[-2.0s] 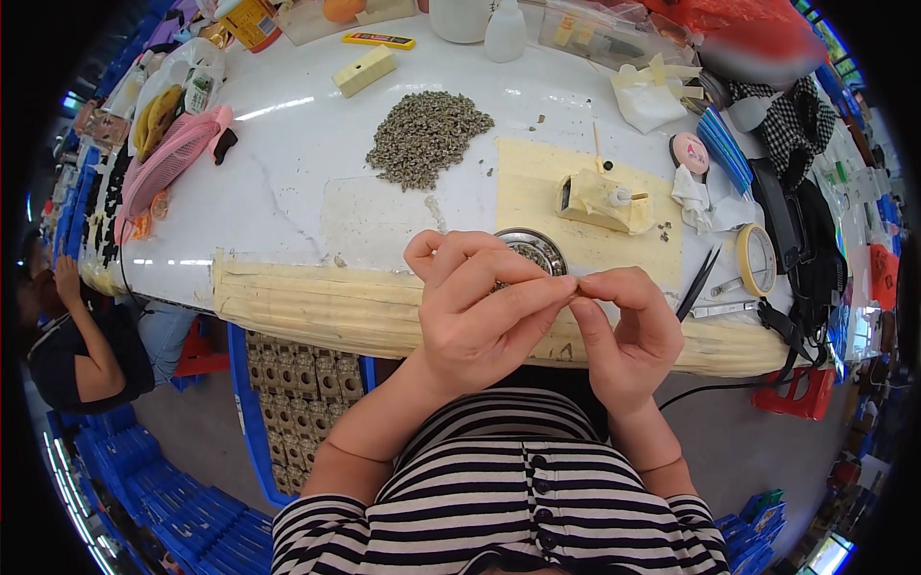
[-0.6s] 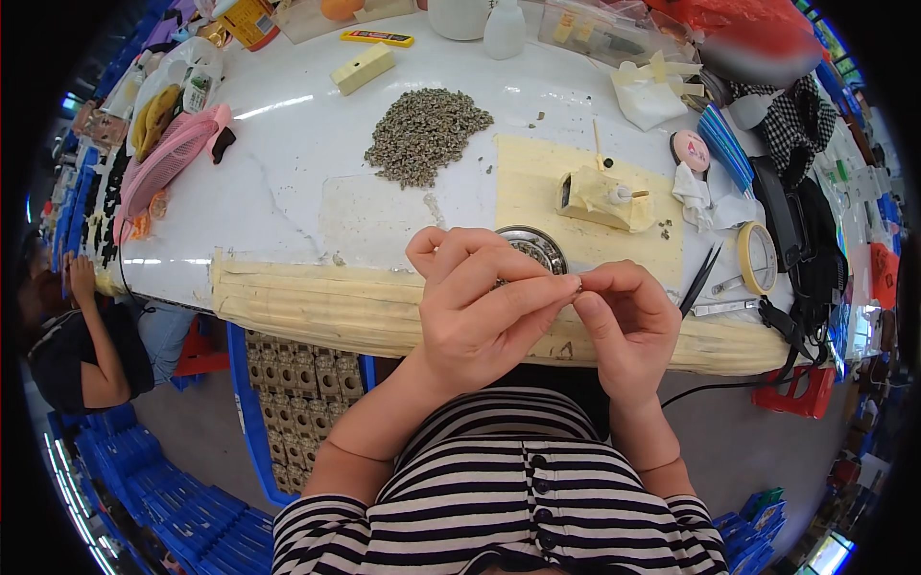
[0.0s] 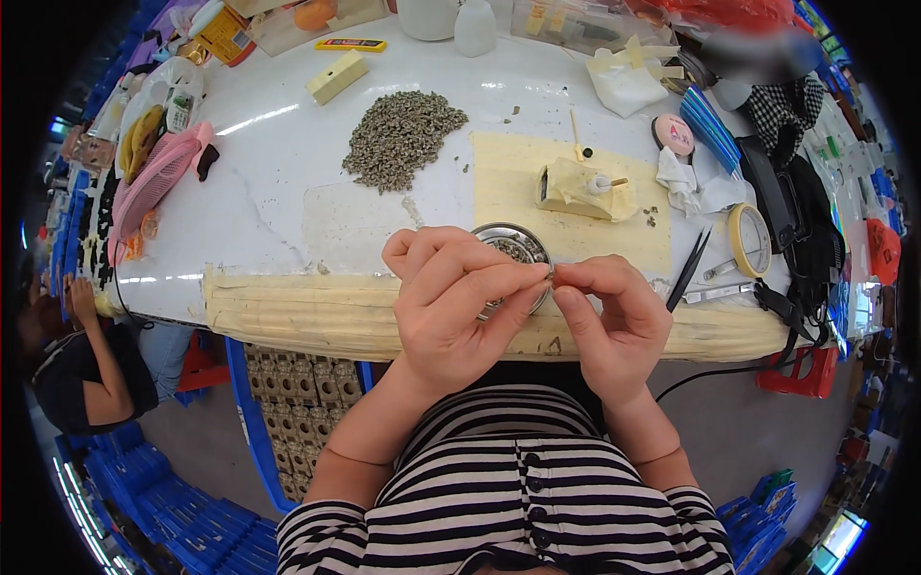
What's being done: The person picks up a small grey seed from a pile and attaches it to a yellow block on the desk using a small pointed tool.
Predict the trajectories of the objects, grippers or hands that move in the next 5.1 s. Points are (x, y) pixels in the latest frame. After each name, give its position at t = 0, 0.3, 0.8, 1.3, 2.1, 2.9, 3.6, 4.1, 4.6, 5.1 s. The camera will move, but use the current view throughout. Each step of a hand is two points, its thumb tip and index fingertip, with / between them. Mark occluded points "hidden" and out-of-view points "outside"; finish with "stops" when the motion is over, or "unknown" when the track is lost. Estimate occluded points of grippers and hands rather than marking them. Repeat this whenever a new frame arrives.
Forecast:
small grey metal piece: (551, 273) (550, 275) (532, 266) (534, 268) hidden (532, 270) (541, 273) (547, 271) (557, 284) (557, 274)
thin wooden applicator stick: (617, 183) (617, 183) (613, 180) (591, 265) (573, 267) (651, 212) (615, 173) stops
left hand: (535, 286)/(540, 272) (535, 288)/(537, 273) (520, 277)/(518, 265) (523, 278)/(521, 264) unknown
right hand: (550, 296)/(559, 271) (582, 275)/(591, 252) (621, 188)/(631, 174) (615, 261)/(608, 240) (601, 263)/(593, 249) (668, 210)/(665, 204) (542, 282)/(542, 270) (547, 281)/(557, 261) (557, 289)/(554, 275) (556, 285)/(564, 269)

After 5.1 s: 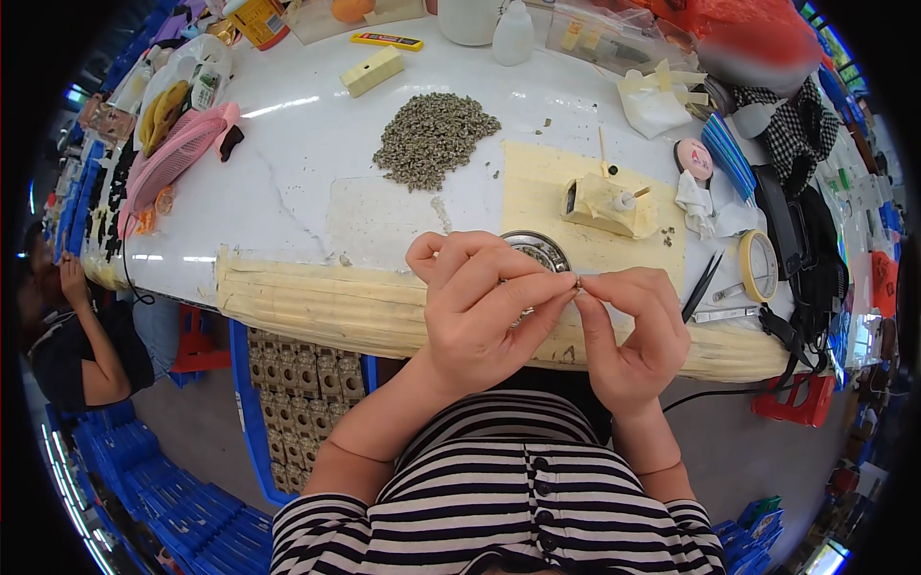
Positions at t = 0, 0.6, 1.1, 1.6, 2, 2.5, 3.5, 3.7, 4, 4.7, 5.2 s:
small grey metal piece: (578, 285) (581, 293) (585, 306) (585, 299) (584, 304) (585, 295) (585, 305) (586, 302) (579, 288) (576, 286) (568, 290)
left hand: (554, 292)/(565, 278) (555, 299)/(570, 285) (562, 314)/(578, 295) (555, 305)/(571, 290) (557, 308)/(572, 294) (554, 302)/(569, 287) (559, 310)/(571, 295) (560, 307)/(573, 293) (556, 299)/(567, 281) stops
right hand: (577, 296)/(587, 280) (578, 300)/(584, 286) (590, 297)/(581, 296) (589, 301)/(590, 293) (586, 295)/(577, 294) (583, 296)/(590, 291) (586, 295)/(571, 296) (588, 298)/(577, 295) (577, 299)/(588, 284) (575, 302)/(583, 280) (559, 304)/(559, 284)

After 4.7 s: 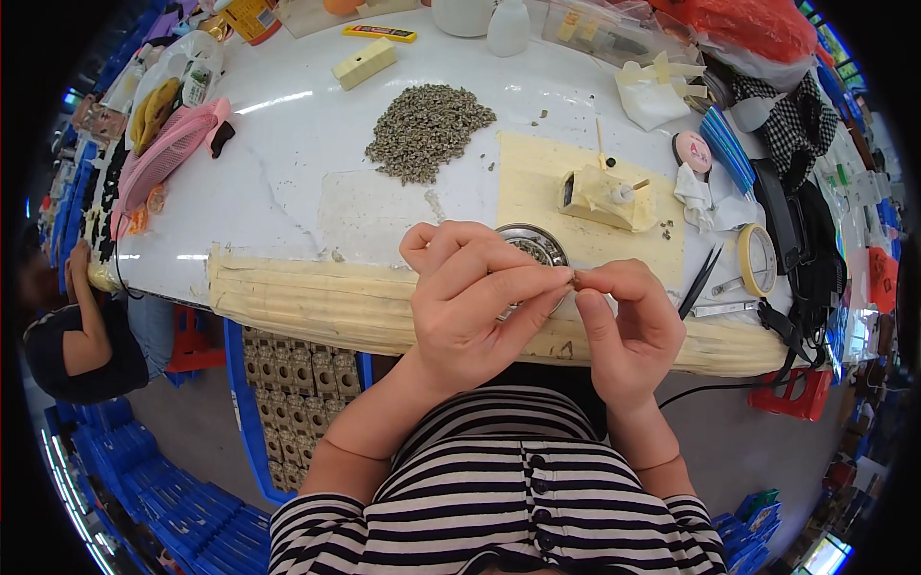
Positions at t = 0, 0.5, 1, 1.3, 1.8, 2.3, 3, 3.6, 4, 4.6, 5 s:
small grey metal piece: (574, 280) (566, 284) (552, 273) (560, 291) (552, 279) (565, 279) (570, 281) (566, 273) (570, 276) stops
right hand: (573, 296)/(582, 274) (557, 299)/(557, 278) (560, 303)/(568, 271) (558, 305)/(556, 283) (556, 300)/(559, 272) (565, 290)/(577, 271) (569, 292)/(566, 273) (560, 299)/(571, 272) (564, 294)/(569, 262) (571, 289)/(576, 279) (571, 288)/(581, 276)

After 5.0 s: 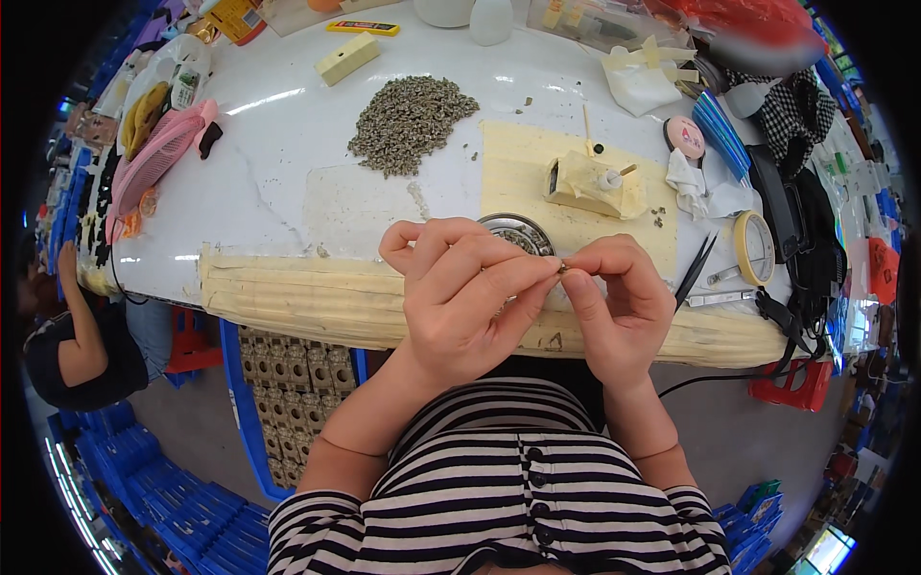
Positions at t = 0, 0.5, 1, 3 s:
small grey metal piece: (563, 269) (555, 262) (555, 266) (546, 242)
left hand: (536, 275)/(545, 264) (530, 267)/(538, 258) (531, 272)/(537, 260) (519, 251)/(520, 244)
right hand: (558, 278)/(568, 265) (551, 284)/(559, 255) (550, 283)/(552, 251) unknown

